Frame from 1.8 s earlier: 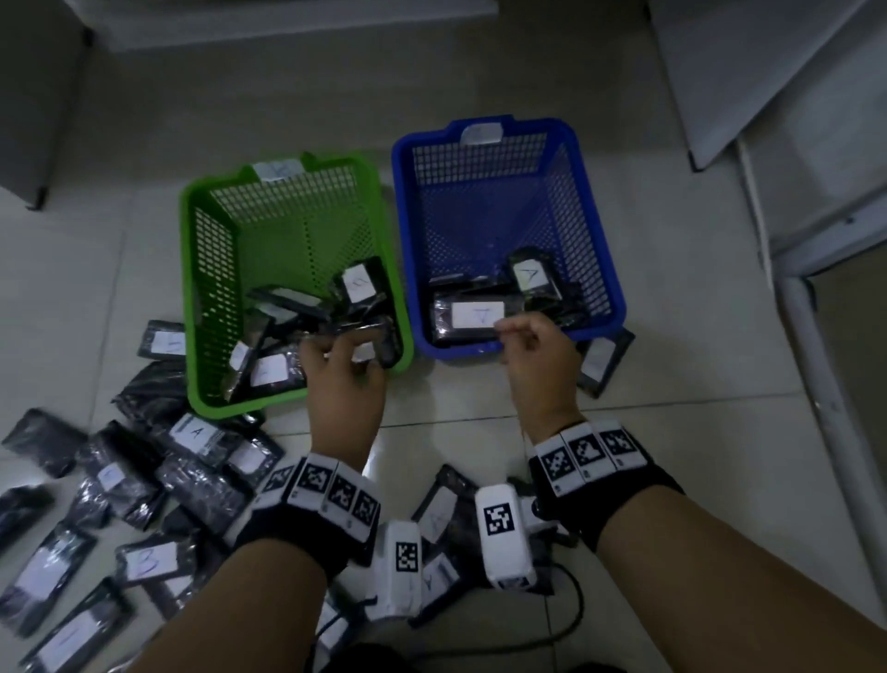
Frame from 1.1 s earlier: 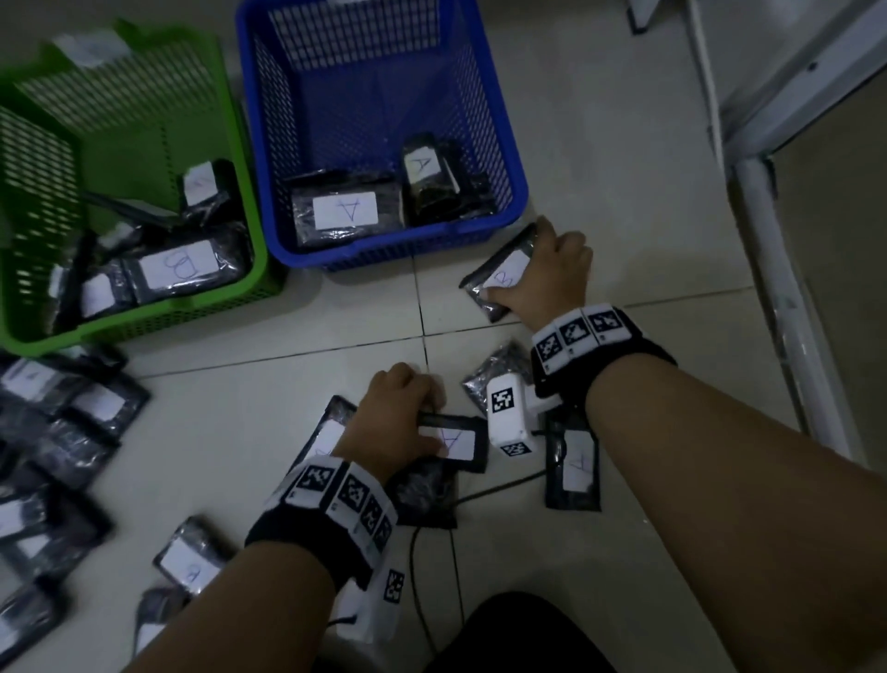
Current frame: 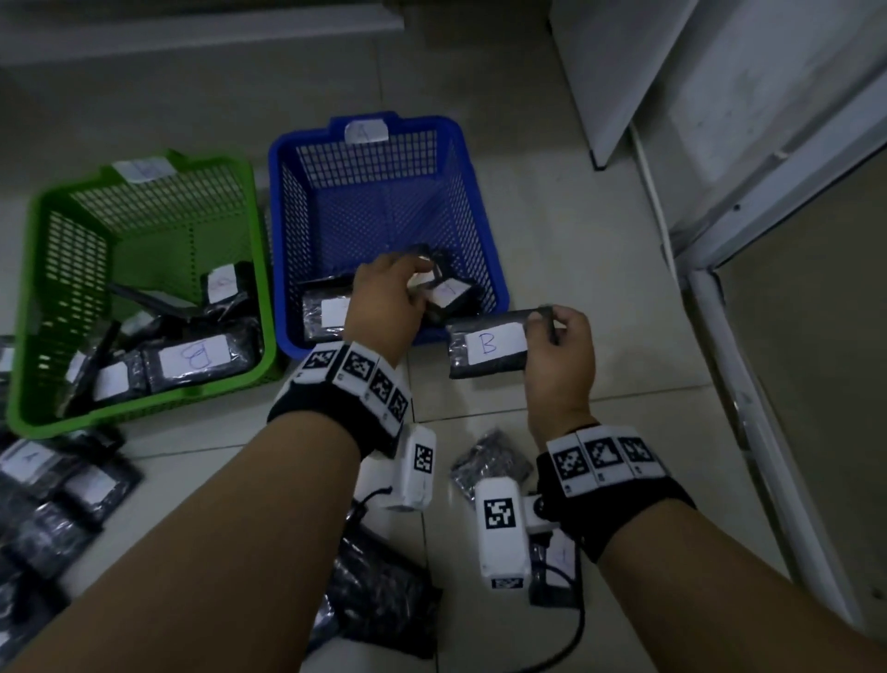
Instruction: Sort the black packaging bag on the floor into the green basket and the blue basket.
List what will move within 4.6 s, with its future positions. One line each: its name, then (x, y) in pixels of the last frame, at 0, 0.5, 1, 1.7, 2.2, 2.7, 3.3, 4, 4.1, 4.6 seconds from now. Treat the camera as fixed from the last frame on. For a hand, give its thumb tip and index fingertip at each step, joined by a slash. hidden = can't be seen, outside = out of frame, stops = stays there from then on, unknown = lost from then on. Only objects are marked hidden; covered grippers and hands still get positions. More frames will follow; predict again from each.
long black bag labelled B: (496, 344) (307, 351) (159, 337) stops
shiny crinkled bag labelled B: (488, 465) (488, 465) (488, 465) (499, 471) (413, 433) (298, 383) (167, 266) (162, 296) stops
flat black bag labelled A: (557, 566) hidden hidden (545, 525) (485, 497) (382, 425) (299, 310) (324, 273) stops
left hand: (416, 289)/(424, 268) (177, 411)/(176, 384) (143, 444)/(143, 404) (482, 522)/(487, 457) (374, 446)/(397, 439) (268, 404)/(279, 396) (128, 287)/(94, 278) (152, 366)/(160, 344) (189, 413)/(202, 398) (317, 562)/(301, 531)
right hand: (535, 315)/(539, 309) (349, 332)/(352, 304) (242, 359)/(223, 343) (525, 551)/(552, 499) (493, 459)/(507, 431) (397, 397)/(406, 361) (333, 277)/(348, 279) (329, 306)/(318, 290) (327, 360)/(311, 347) (350, 602)/(378, 539)

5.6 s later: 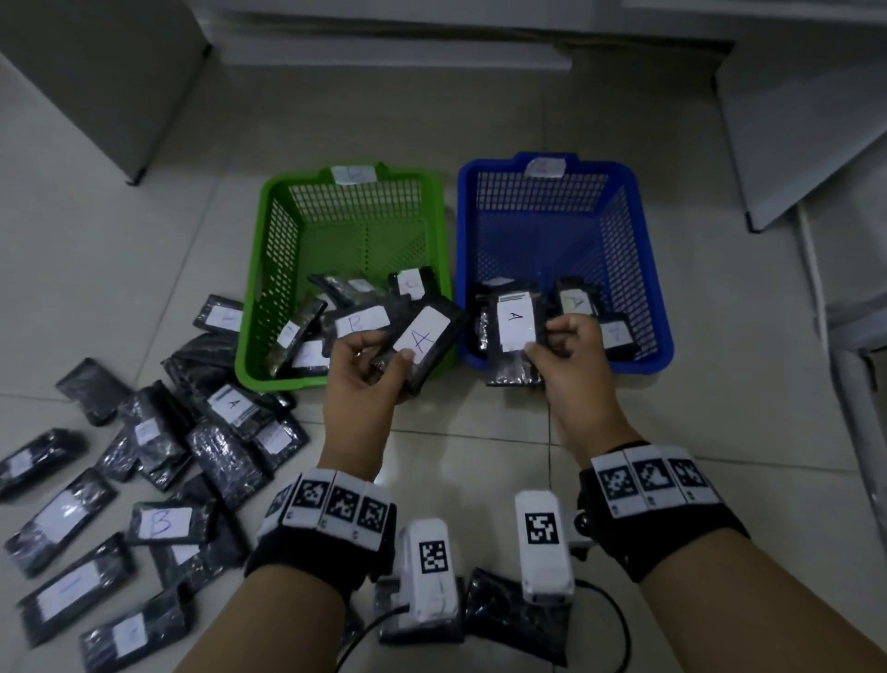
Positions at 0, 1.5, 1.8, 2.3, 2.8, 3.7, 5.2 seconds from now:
glossy black bag labelled A: (514, 333) (557, 282) (557, 282) (557, 282) hidden hidden hidden
black bag with printed A label: hidden (443, 587) (427, 489) (422, 404) (519, 257) (466, 268) hidden
thick black bag labelled A: (516, 615) (491, 601) (519, 510) (501, 398) (572, 264) (547, 259) (547, 259)
small black bag labelled B: (318, 609) (318, 609) (318, 609) (318, 609) (318, 609) (318, 609) (332, 407)
left hand: (408, 352)/(389, 338) (435, 592)/(432, 563) (409, 492)/(419, 468) (400, 410)/(388, 381) (514, 276)/(507, 249) (264, 507)/(278, 489) (238, 442)/(236, 441)
right hand: (532, 342)/(550, 325) (501, 641)/(495, 563) (524, 485)/(499, 477) (502, 392)/(495, 377) (580, 278)/(583, 259) (357, 499)/(342, 468) (320, 403)/(330, 383)

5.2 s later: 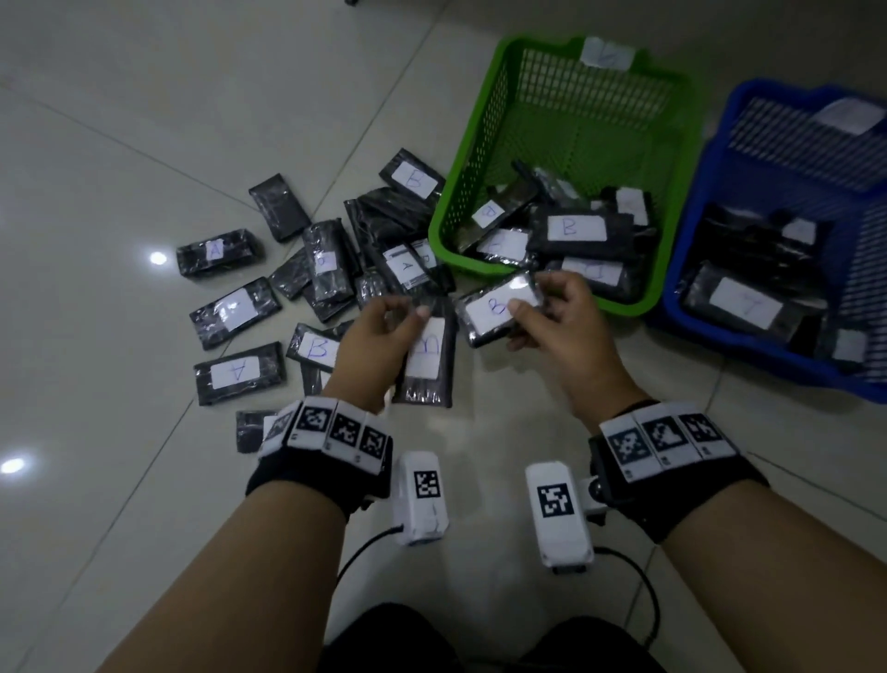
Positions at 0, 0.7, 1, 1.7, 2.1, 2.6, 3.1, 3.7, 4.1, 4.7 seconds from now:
small black bag labelled B: (499, 307) (580, 182) (588, 163) stops
long flat black bag with white label: (427, 350) (536, 173) (528, 175) hidden hidden hidden hidden hidden hidden hidden
black bag with tiny B label: (327, 262) (327, 262) (327, 262) (338, 275) (397, 214) (571, 171) stops
black bag with barcode A label: (405, 266) (405, 266) (405, 266) (407, 286) (468, 251) (729, 216) (731, 204) stops
long glossy black bag labelled B: (382, 318) (382, 318) (382, 318) (382, 318) (382, 318) (382, 318) (382, 318) (382, 318) (381, 310) (380, 285)
black bag with white label: (427, 313) (427, 313) (427, 313) (427, 313) (427, 313) (427, 313) (427, 313) (427, 313) (427, 313) (435, 279)
left hand: (433, 306)/(424, 304) (486, 209)/(489, 184) (372, 279)/(384, 262) (344, 291)/(334, 290) (401, 232)/(394, 217) (558, 214)/(561, 193) (653, 311)/(649, 287) (551, 325)/(570, 308) (392, 317)/(351, 285) (397, 297)/(378, 287)
right hand: (522, 298)/(535, 282) (606, 207)/(618, 178) (489, 268)/(472, 251) (404, 321)/(419, 282) (475, 275)/(481, 258) (750, 228)/(785, 226) (712, 291)/(713, 290) (634, 353)/(621, 335) (466, 335)/(462, 317) (444, 293)/(452, 274)

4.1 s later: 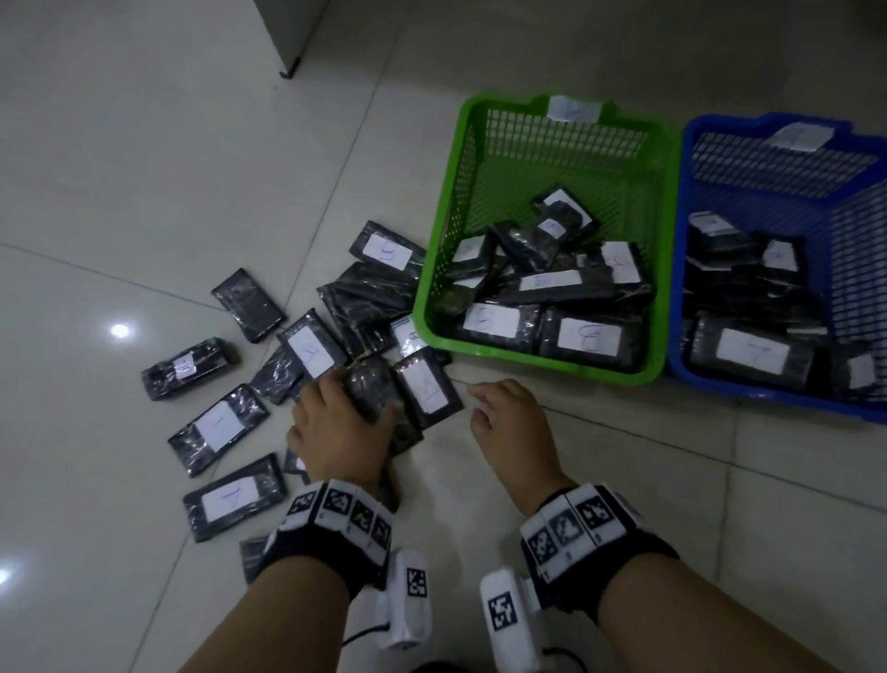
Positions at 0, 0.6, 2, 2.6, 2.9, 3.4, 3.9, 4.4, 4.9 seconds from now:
long glossy black bag labelled B: (380, 398) (377, 380) (511, 257) stops
black bag with white label: (425, 387) (437, 369) (561, 260) stops
black bag with bold B label: (316, 457) (316, 457) (316, 457) (337, 463) (334, 459) (326, 373) (504, 250) (600, 220) (609, 209)
large black bag labelled A: (353, 490) (353, 490) (353, 490) (353, 490) (348, 488) (373, 424) (597, 293) (806, 204) (811, 194)
left hand: (393, 407)/(343, 379) (399, 393)/(376, 387) (472, 290)/(463, 276) (329, 488)/(296, 441) (316, 479)/(296, 466) (298, 406)/(299, 395) (505, 259)/(465, 225) (653, 241)/(641, 199) (685, 297)/(686, 250)
right hand: (475, 413)/(467, 391) (450, 385)/(456, 366) (590, 317)/(570, 291) (371, 469)/(364, 413) (362, 505)/(356, 415) (392, 417)/(406, 378) (638, 279)/(672, 232) (837, 213)/(858, 216) (805, 224)/(845, 213)

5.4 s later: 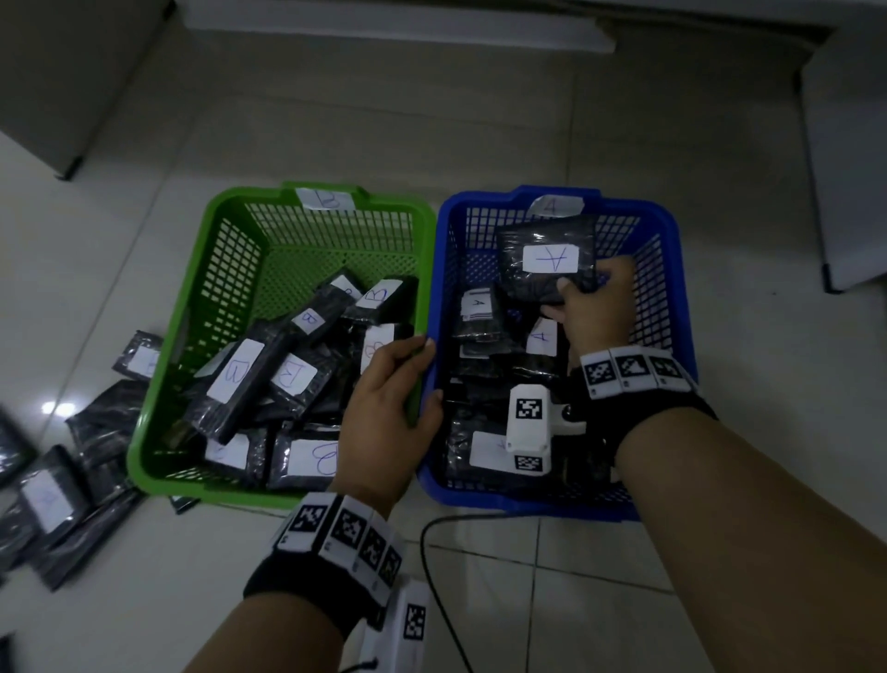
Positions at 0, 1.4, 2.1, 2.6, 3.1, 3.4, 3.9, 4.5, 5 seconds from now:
large black bag labelled A: (549, 260) (545, 286) stops
medium black bag labelled B: (50, 497) (50, 497) (50, 493) (17, 524) (12, 498) (23, 491) (149, 433) (165, 436) (165, 436)
black bag with barcode B label: (163, 469) (163, 469) (163, 469) (191, 459) (177, 482) (163, 502) (308, 413) (260, 409) (273, 409)
left hand: (435, 394)/(429, 345) (257, 495)/(285, 478) (71, 521)/outside (10, 522)/outside outside outside (163, 458)/(118, 434) (86, 534)/(100, 514) (81, 592)/(54, 536)
right hand: (566, 285)/(584, 271) (361, 461)/(351, 407) (116, 540)/(104, 510) (177, 551)/(177, 511) (173, 531)/(159, 521) (163, 540)/(150, 542) (300, 431)/(297, 397) (209, 487)/(197, 467) (88, 540)/(62, 487)

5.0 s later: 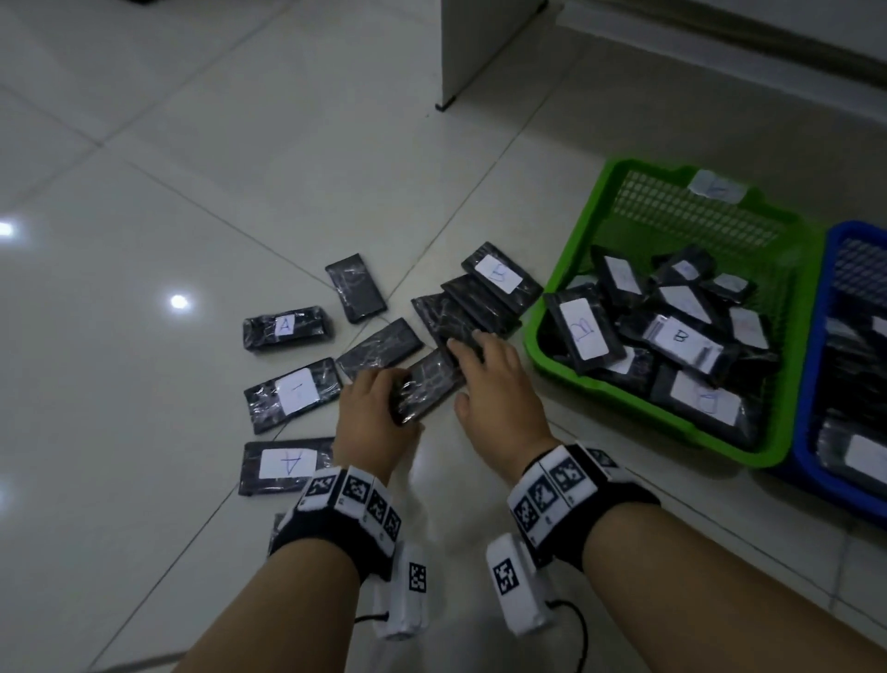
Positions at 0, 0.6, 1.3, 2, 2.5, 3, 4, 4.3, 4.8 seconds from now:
long shiny black bag labelled B: (427, 383) (369, 366) (425, 306) (604, 275) (604, 275) (604, 275) (604, 275) hidden hidden
small shiny black bag labelled B: (457, 322) (447, 314) (502, 316) (659, 274) (658, 282) (658, 282) (658, 282) hidden hidden
wide black bag labelled A: (287, 465) (287, 465) (287, 465) (287, 465) (287, 465) (306, 452) (388, 373) (504, 311) (610, 305)
long black bag with square B label: (305, 542) (305, 542) (305, 542) (305, 542) (318, 536) (333, 530) (462, 413) (615, 361) (706, 336)
left hand: (417, 429)/(408, 376) (336, 368)/(337, 363) (408, 328)/(385, 311) (569, 293)/(565, 291) (380, 397)/(391, 390) (268, 507)/(267, 448) (332, 425)/(306, 384) (476, 366)/(452, 319) (600, 344)/(583, 292)
right hand: (461, 388)/(454, 338) (443, 362)/(433, 315) (529, 308)/(532, 275) (664, 289)/(663, 273) (518, 418)/(495, 409) (350, 564)/(347, 508) (507, 422)/(499, 389) (687, 377)/(701, 344) (729, 362)/(741, 354)

